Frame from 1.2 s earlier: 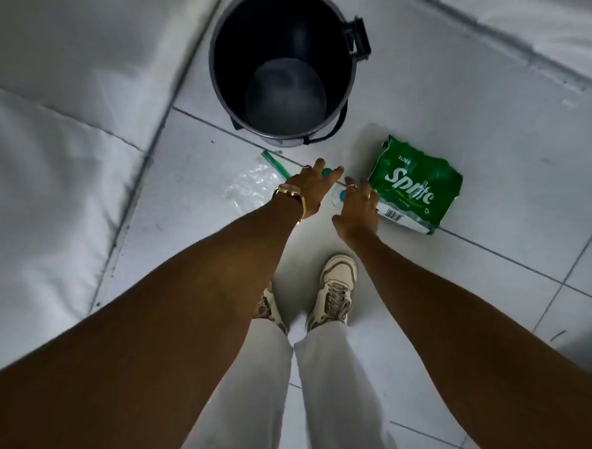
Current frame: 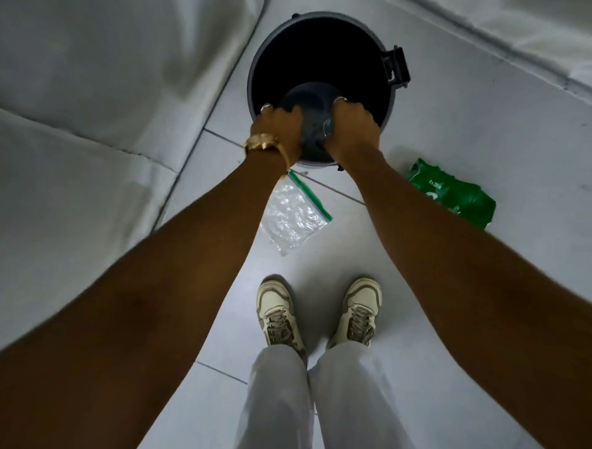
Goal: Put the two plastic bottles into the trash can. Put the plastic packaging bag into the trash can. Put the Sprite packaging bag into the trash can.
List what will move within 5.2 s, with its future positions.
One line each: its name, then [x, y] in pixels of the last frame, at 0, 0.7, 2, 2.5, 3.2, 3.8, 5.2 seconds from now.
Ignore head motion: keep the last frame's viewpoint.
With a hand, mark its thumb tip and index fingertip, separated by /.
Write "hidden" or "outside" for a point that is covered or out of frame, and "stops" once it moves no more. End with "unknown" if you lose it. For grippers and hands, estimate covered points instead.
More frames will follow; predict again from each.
clear plastic bottle with teal cap: [328, 128] [315, 124] [315, 124] hidden hidden hidden hidden
clear zip bag with green seal: [293, 213] [293, 213] [327, 197] [313, 94] [320, 119] [320, 119] hidden
green Sprite packaging bag: [452, 194] [452, 194] [452, 194] [452, 194] [452, 194] [545, 55] [293, 112]
left hand: [294, 136]/[289, 113] [267, 174]/[243, 146] [299, 197]/[300, 190] [302, 102]/[290, 89] [323, 135]/[292, 90] [267, 115]/[243, 96] [262, 123]/[254, 103]
right hand: [331, 133]/[338, 108] [308, 174]/[313, 168] [346, 225]/[351, 203] [364, 206]/[374, 187] [378, 231]/[385, 226] [495, 125]/[521, 112] [331, 125]/[312, 93]

